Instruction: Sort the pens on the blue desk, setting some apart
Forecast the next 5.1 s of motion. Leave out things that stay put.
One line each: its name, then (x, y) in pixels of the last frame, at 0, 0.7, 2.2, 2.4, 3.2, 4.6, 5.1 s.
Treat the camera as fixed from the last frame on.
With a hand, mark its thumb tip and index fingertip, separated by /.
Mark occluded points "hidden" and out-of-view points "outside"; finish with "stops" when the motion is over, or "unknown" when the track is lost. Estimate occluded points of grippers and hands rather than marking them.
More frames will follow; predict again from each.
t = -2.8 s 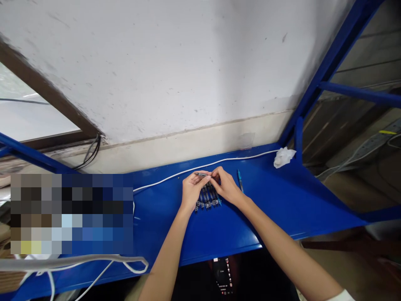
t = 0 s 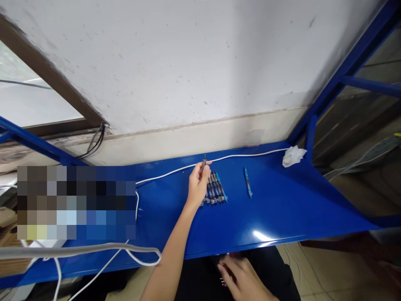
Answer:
grey and black pen: (204, 166) (213, 172) (215, 172) (213, 171) (219, 173) (279, 220) (283, 217)
left hand: (208, 166)/(212, 165) (215, 175)/(218, 173) (216, 177)/(221, 174) (216, 176)/(220, 174) (219, 173)/(220, 173) (207, 211)/(210, 198) (204, 208)/(204, 196)
right hand: (226, 271)/(215, 262) (235, 274)/(227, 259) (227, 264)/(224, 248) (227, 259)/(221, 248) (227, 255)/(222, 248) (289, 190)/(285, 199) (293, 197)/(294, 212)

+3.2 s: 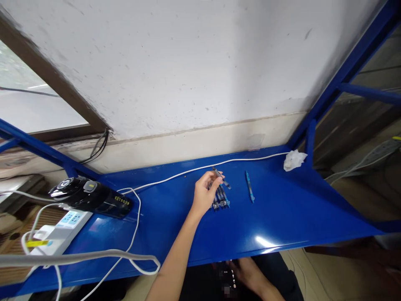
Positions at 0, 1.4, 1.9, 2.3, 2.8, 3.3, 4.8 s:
grey and black pen: (221, 178) (278, 222) (283, 219) (287, 216) (276, 210) (265, 183) (255, 183)
grey and black pen: (207, 200) (207, 200) (200, 199) (198, 198) (195, 208) (198, 211) (207, 213)
left hand: (221, 178)/(222, 177) (209, 216)/(212, 202) (206, 213)/(206, 200) (202, 211)/(205, 203) (196, 211)/(196, 203) (198, 213)/(200, 208) (195, 216)/(195, 218)
right hand: (230, 262)/(224, 254) (290, 195)/(287, 203) (295, 202)/(297, 216) (305, 202)/(303, 220) (297, 191)/(277, 191) (253, 192)/(254, 182) outside/(222, 293)

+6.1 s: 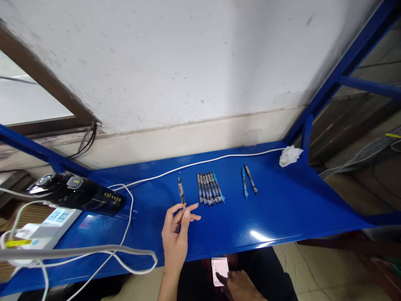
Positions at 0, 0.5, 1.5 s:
grey and black pen: (182, 194) (182, 188) (199, 188)
left hand: (188, 211)/(185, 207) (188, 201)/(189, 196) (203, 204)/(200, 199)
right hand: (227, 291)/(218, 276) (227, 286)/(218, 266) (227, 287)/(223, 281)

